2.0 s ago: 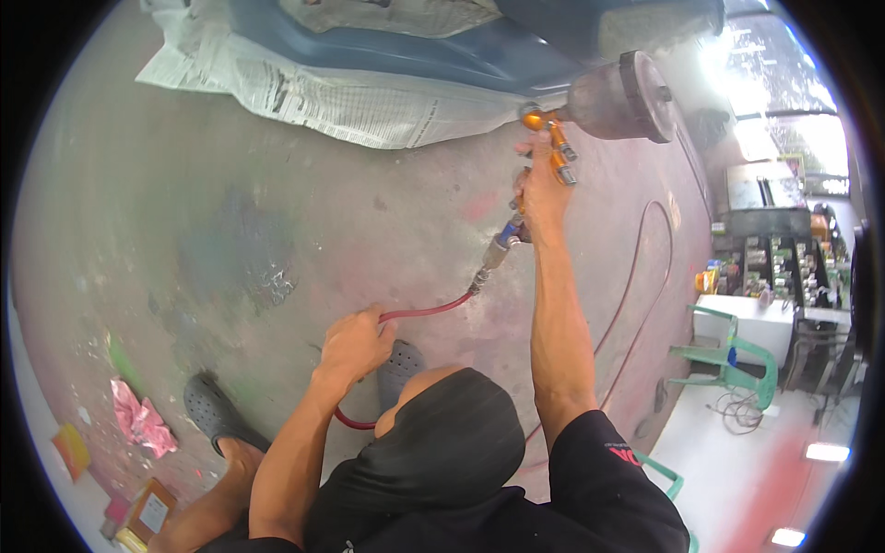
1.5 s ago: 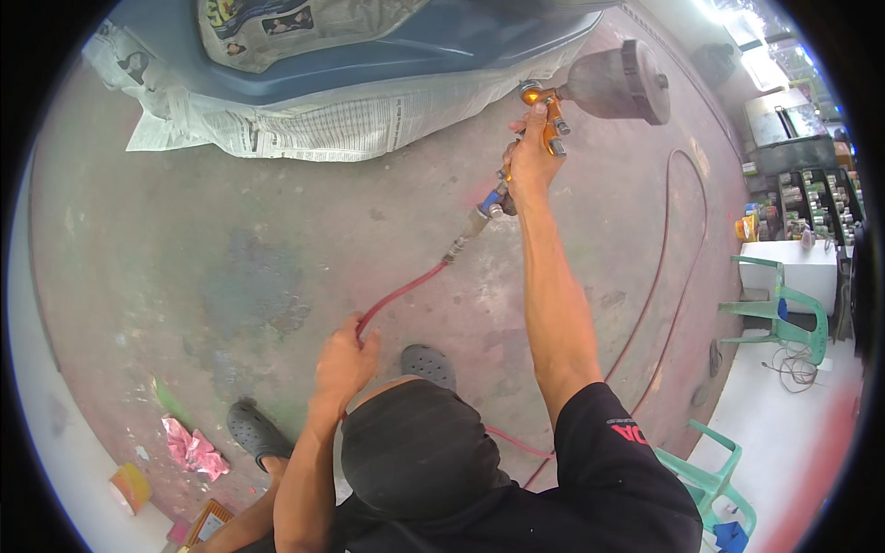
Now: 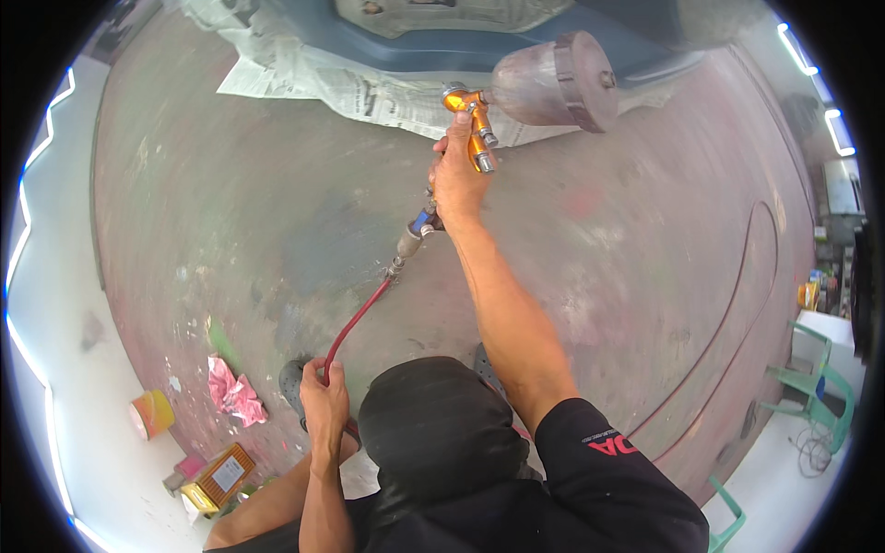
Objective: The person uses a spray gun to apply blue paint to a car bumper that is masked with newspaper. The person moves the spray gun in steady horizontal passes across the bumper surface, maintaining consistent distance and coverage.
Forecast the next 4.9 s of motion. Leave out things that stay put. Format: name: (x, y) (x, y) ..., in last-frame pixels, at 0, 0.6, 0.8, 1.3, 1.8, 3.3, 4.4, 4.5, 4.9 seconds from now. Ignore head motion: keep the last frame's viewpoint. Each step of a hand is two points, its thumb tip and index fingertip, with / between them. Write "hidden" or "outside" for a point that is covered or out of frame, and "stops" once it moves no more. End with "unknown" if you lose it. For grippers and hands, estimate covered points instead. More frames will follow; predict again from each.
orange spray gun with paint cup: (478, 115) (510, 98) (609, 120) (508, 137) (402, 95) (383, 54) (298, 80) (314, 81) (342, 48)
red air hose: (354, 319) (371, 326) (393, 308) (414, 451) (434, 445) (310, 360) (405, 350) (430, 329) (501, 252)
left hand: (333, 362)/(325, 363) (339, 365)/(331, 364) (354, 356)/(343, 351) (509, 241)/(472, 166) (410, 127)/(395, 121) (400, 99)/(373, 78) (315, 76)/(356, 82) (331, 75)/(360, 78) (363, 40)/(369, 36)
right hand: (460, 112)/(444, 138) (491, 95)/(476, 111) (600, 111)/(571, 121) (474, 159)/(492, 155) (457, 487)/(448, 381) (481, 406)/(481, 355) (428, 190)/(431, 165) (456, 181)/(458, 135) (510, 331)/(520, 256)

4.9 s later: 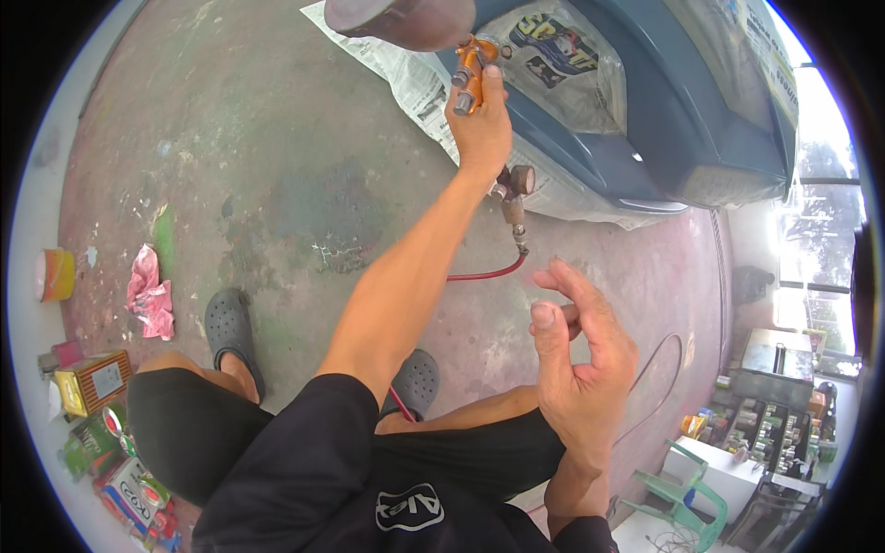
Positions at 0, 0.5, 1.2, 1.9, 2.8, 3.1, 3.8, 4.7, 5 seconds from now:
orange spray gun with paint cup: (470, 64) (476, 61) (474, 51) (377, 82) (352, 33) (365, 36) (392, 66) (410, 37) (387, 18)
red air hose: (484, 275) (510, 277) (478, 291) (327, 412) (316, 392) (309, 390) (310, 401) (268, 359) (270, 355)
left hand: (493, 72)/(489, 69) (496, 64)/(497, 68) (497, 59)/(497, 72) (387, 86)/(381, 103) (365, 31)/(360, 58) (379, 36)/(374, 63) (406, 69)/(393, 96) (424, 43)/(413, 69) (405, 23)/(392, 46)
right hand: (539, 308)/(557, 268) (638, 293)/(627, 273) (633, 297)/(618, 275) (515, 287)/(519, 275) (483, 246)/(490, 244) (482, 257)/(489, 253) (484, 272)/(491, 258) stops

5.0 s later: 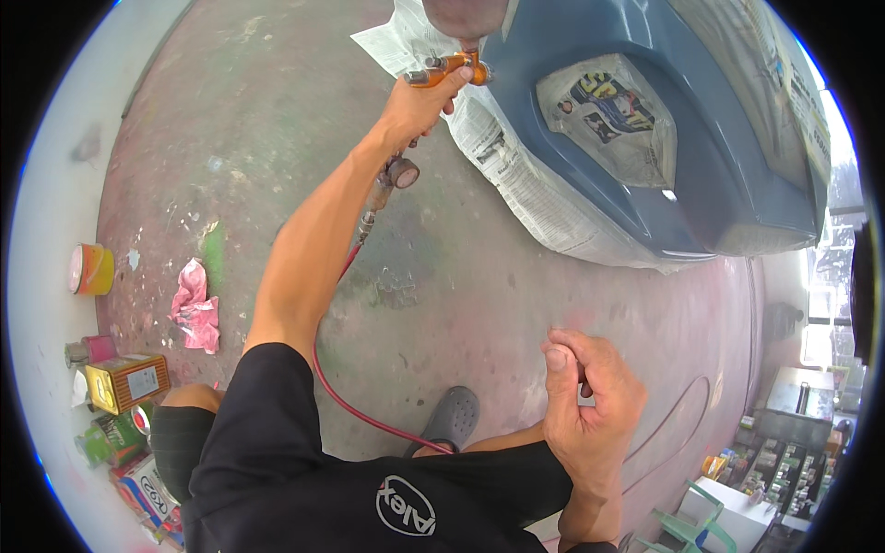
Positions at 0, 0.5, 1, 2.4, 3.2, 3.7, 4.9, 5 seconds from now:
orange spray gun with paint cup: (454, 64) (411, 10) (486, 54) (520, 25) outside outside outside outside
red air hose: (326, 387) (339, 338) (326, 352) (348, 344) (359, 314) (338, 330) (256, 220) (254, 216)
left hand: (473, 72)/(458, 93) (442, 6)/(436, 11) (508, 64)/(487, 90) (537, 36)/(512, 68) outside outside/(525, 37) outside outside
right hand: (552, 346)/(555, 339) (556, 344)/(562, 335) (549, 350)/(552, 342) (553, 354)/(558, 345) (546, 328)/(550, 321) (525, 327)/(532, 317) (515, 235)/(518, 236) (518, 235)/(522, 237)

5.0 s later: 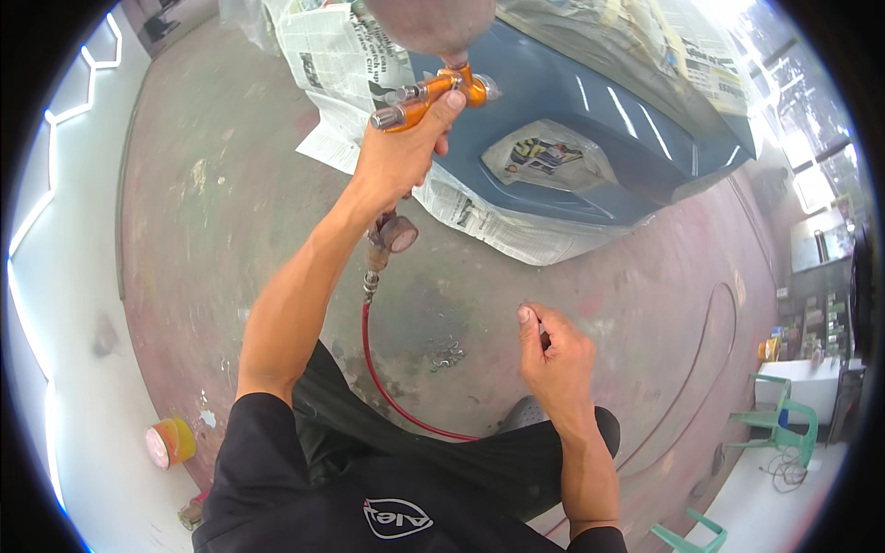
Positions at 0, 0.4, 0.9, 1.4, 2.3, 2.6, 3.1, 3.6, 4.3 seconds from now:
orange spray gun with paint cup: (440, 86) (379, 52) (313, 10) (401, 36) outside outside outside outside (336, 7)
red air hose: (376, 380) (365, 372) (384, 340) (362, 375) (371, 334) (369, 341) (334, 358) (372, 324) (335, 341)
left hand: (459, 94)/(447, 129) (395, 53)/(386, 88) (332, 7)/(329, 20) (420, 40)/(408, 76) outside/(320, 8) outside outside/(383, 3) outside outside
right hand: (523, 314)/(525, 311) (538, 315)/(541, 314) (544, 325)/(546, 324) (537, 320)/(540, 317) (549, 330)/(550, 330) (544, 327)/(546, 327) (537, 321)/(539, 320) (546, 325)/(548, 326) (536, 320)/(540, 317)

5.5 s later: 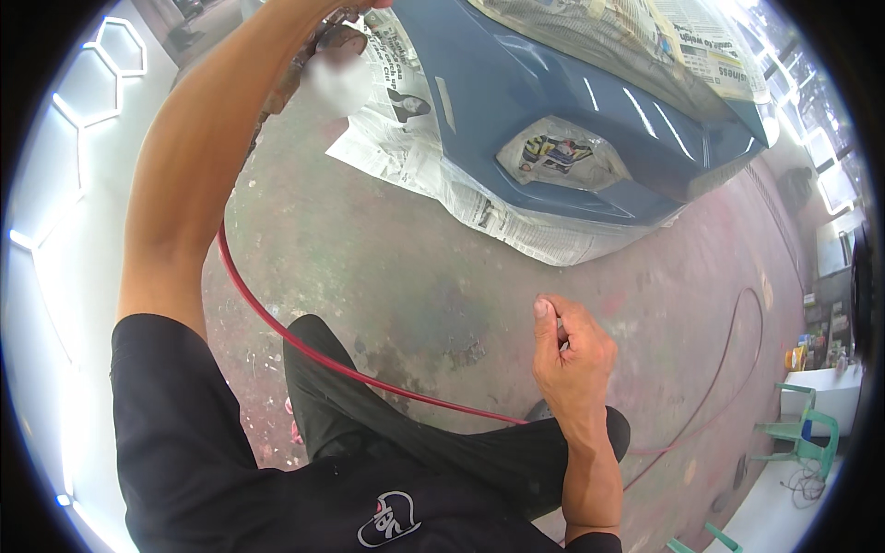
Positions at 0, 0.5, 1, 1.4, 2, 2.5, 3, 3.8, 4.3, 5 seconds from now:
orange spray gun with paint cup: (339, 35) (434, 15) (334, 32) (346, 92) (400, 217) (410, 264) (636, 388) hidden hidden hidden
red air hose: (318, 358) (361, 372) (377, 364) (424, 355) (418, 369) (484, 372) (745, 422) hidden hidden (713, 495)
left hand: outside (490, 11)/(488, 23) (331, 16)/(360, 35) (333, 51)/(356, 60) (403, 202)/(412, 209) (430, 262)/(425, 262) (606, 425)/(575, 373) unknown
right hand: (540, 305)/(543, 303) (541, 305)/(543, 304) (563, 314)/(565, 316) (583, 321)/(586, 327) (576, 342)/(580, 340) (548, 345)/(553, 319) (650, 428)/(687, 364) unknown

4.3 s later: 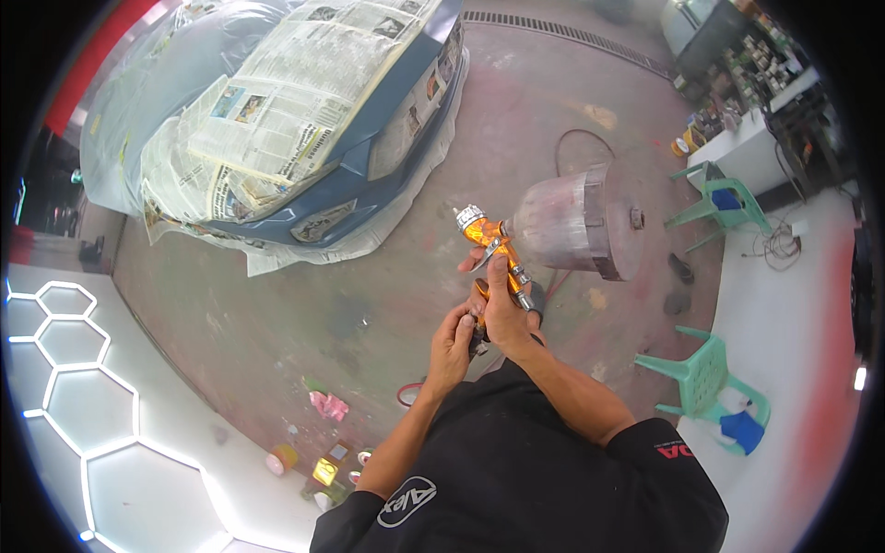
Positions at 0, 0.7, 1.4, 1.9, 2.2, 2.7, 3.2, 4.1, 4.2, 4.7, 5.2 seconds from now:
orange spray gun with paint cup: (498, 245) (443, 94) (340, 157) (383, 95) (409, 57) (443, 17) (435, 27) (340, 151) (353, 140) (435, 57) (473, 28)
red air hose: (407, 391) (509, 327) (495, 345) (516, 280) (534, 230) (552, 166) (551, 179) (522, 277) (527, 273) (544, 194) (535, 165)
left hand: (466, 317)/(476, 308) (500, 347)/(493, 352) (511, 406)/(524, 420) (518, 350)/(527, 369) (536, 294)/(543, 314) (555, 219)/(562, 240) (555, 235)/(564, 256) (560, 331)/(574, 344) (561, 329)/(574, 344) (549, 248)/(557, 271) (549, 208)/(558, 228)
right hand: (498, 254)/(474, 253) (439, 90)/(437, 116) (332, 160)/(347, 178) (373, 95)/(390, 110) (401, 56)/(418, 71) (435, 17)/(449, 30) (426, 26)/(442, 40) (330, 157)/(350, 169) (346, 147)/(364, 160) (432, 57)/(441, 72) (467, 30)/(473, 41)

